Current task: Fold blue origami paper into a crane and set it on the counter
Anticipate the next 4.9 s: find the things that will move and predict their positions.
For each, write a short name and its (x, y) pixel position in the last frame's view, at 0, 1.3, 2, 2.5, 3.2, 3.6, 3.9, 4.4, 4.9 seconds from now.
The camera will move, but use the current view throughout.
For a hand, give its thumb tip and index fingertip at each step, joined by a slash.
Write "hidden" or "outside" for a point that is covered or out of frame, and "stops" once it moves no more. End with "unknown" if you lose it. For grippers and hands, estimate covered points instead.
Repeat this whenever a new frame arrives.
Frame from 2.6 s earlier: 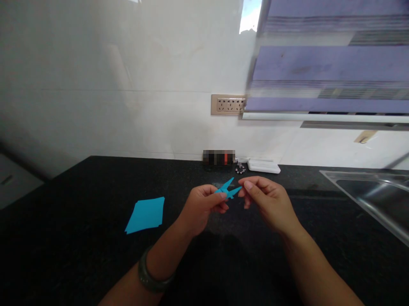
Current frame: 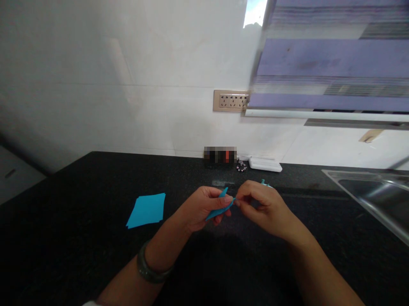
bright blue paper crane: (221, 207) (224, 195) (223, 196) (226, 200) (223, 200) (223, 201) (220, 200) (232, 186) (234, 194)
left hand: (233, 198)/(232, 208) (233, 192)/(232, 203) (231, 189)/(230, 194) (233, 190)/(230, 194) (233, 192)/(232, 198) (234, 193)/(231, 199) (231, 191)/(229, 196) (232, 190)/(223, 181) (232, 196)/(227, 210)
right hand: (240, 203)/(239, 206) (240, 201)/(233, 204) (235, 196)/(233, 197) (238, 191)/(234, 198) (238, 195)/(236, 202) (237, 196)/(236, 205) (237, 193)/(233, 203) (242, 185)/(240, 191) (243, 185)/(241, 197)

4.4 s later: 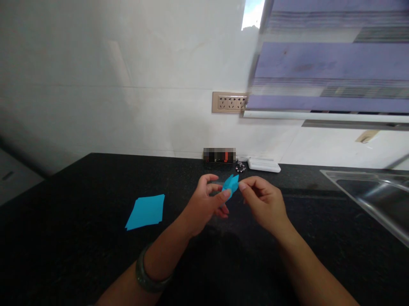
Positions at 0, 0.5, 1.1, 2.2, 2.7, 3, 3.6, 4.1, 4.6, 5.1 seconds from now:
bright blue paper crane: (230, 186) (232, 194) (229, 188) (229, 187) (233, 188) (227, 182) (229, 198) (230, 197) (224, 210) (227, 214)
left hand: (230, 190)/(222, 182) (230, 197)/(226, 211) (226, 193)/(228, 198) (220, 189)/(224, 196) (225, 190)/(225, 201) (218, 184)/(218, 188) (220, 194)/(216, 200) (219, 194)/(224, 200) (225, 198)/(219, 206) (221, 194)/(221, 206)
right hand: (240, 186)/(238, 192) (241, 185)/(240, 197) (236, 188)/(235, 198) (237, 188)/(241, 198) (245, 181)/(250, 199) (240, 177)/(244, 193) (242, 200)/(240, 207) (241, 201)/(234, 207) (241, 207)/(239, 198) (243, 219)/(240, 222)

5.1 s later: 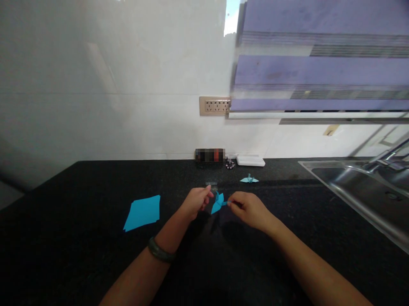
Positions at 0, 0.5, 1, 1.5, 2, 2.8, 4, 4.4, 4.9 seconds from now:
bright blue paper crane: (219, 203) (245, 180) (254, 188) stops
left hand: (212, 187)/(213, 197) (185, 190)/(189, 198) (183, 192)/(186, 199) (182, 192)/(185, 198) (182, 192)/(185, 198) (182, 192)/(185, 198) (163, 192)/(162, 194) (153, 228)/(153, 204) (151, 221)/(153, 213)
right hand: (231, 205)/(229, 208) (251, 182)/(253, 188) (260, 190)/(263, 195) (257, 189)/(260, 193) (256, 189)/(260, 193) (256, 189)/(260, 194) (230, 204)/(237, 212) stops

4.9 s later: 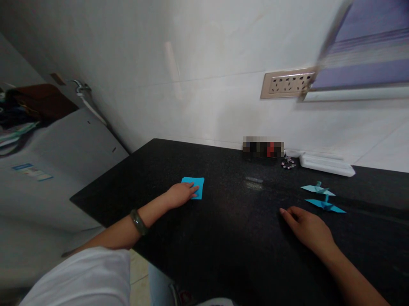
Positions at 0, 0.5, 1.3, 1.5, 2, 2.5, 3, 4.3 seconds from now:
blue square paper sheet: (194, 187) (192, 183) (280, 197) (275, 203) (271, 208) (268, 208) (265, 214) (267, 207)
left hand: (197, 196)/(198, 190) (189, 185)/(185, 187) (262, 209)/(268, 205) (250, 192)/(252, 188) (256, 204)/(255, 217) (256, 204)/(261, 203) (253, 202)/(259, 200) (262, 216)/(254, 198)
right hand: (282, 212)/(288, 224) (281, 212)/(287, 223) (291, 205)/(291, 216) (284, 208)/(285, 218) (281, 213)/(283, 220) (285, 212)/(278, 208) (279, 225)/(274, 228) (276, 215)/(275, 217)

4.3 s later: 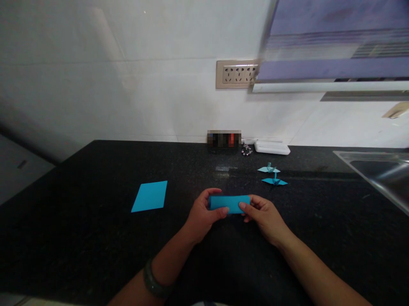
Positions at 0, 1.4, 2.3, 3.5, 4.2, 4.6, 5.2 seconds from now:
blue square paper sheet: (230, 204) (232, 207) (226, 200) (230, 165) (230, 169) stops
left hand: (228, 209)/(220, 192) (226, 204)/(224, 201) (221, 200)/(215, 188) (233, 160)/(237, 163) (234, 164)/(241, 167) (236, 165)/(241, 169) (236, 164)/(239, 170)
right hand: (241, 204)/(240, 206) (243, 201)/(243, 207) (237, 209)/(236, 212) (241, 163)/(237, 168) (241, 164)/(238, 171) stops

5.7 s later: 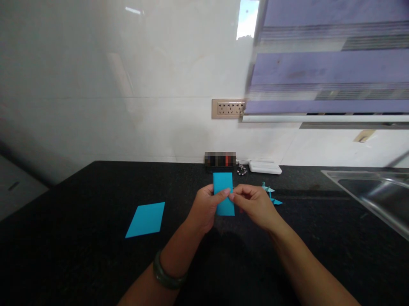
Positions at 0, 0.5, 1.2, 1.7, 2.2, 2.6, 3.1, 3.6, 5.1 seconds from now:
blue square paper sheet: (224, 193) (227, 195) (229, 213) (227, 210) (239, 197) (234, 208) (241, 196) (234, 192) (228, 191)
left hand: (230, 190)/(231, 191) (225, 187)/(222, 195) (232, 204)/(229, 211) (223, 203)/(224, 207) (221, 196)/(222, 202) (233, 198)/(233, 205) (228, 193)/(228, 196) (229, 191)/(229, 198) (224, 185)/(232, 181)
right hand: (230, 195)/(232, 202) (234, 195)/(237, 202) (234, 205)/(231, 203) (244, 196)/(241, 190) (248, 183)/(249, 189) (239, 192)/(239, 198) (242, 186)/(244, 189) (251, 178)/(248, 181) (233, 201)/(229, 199)

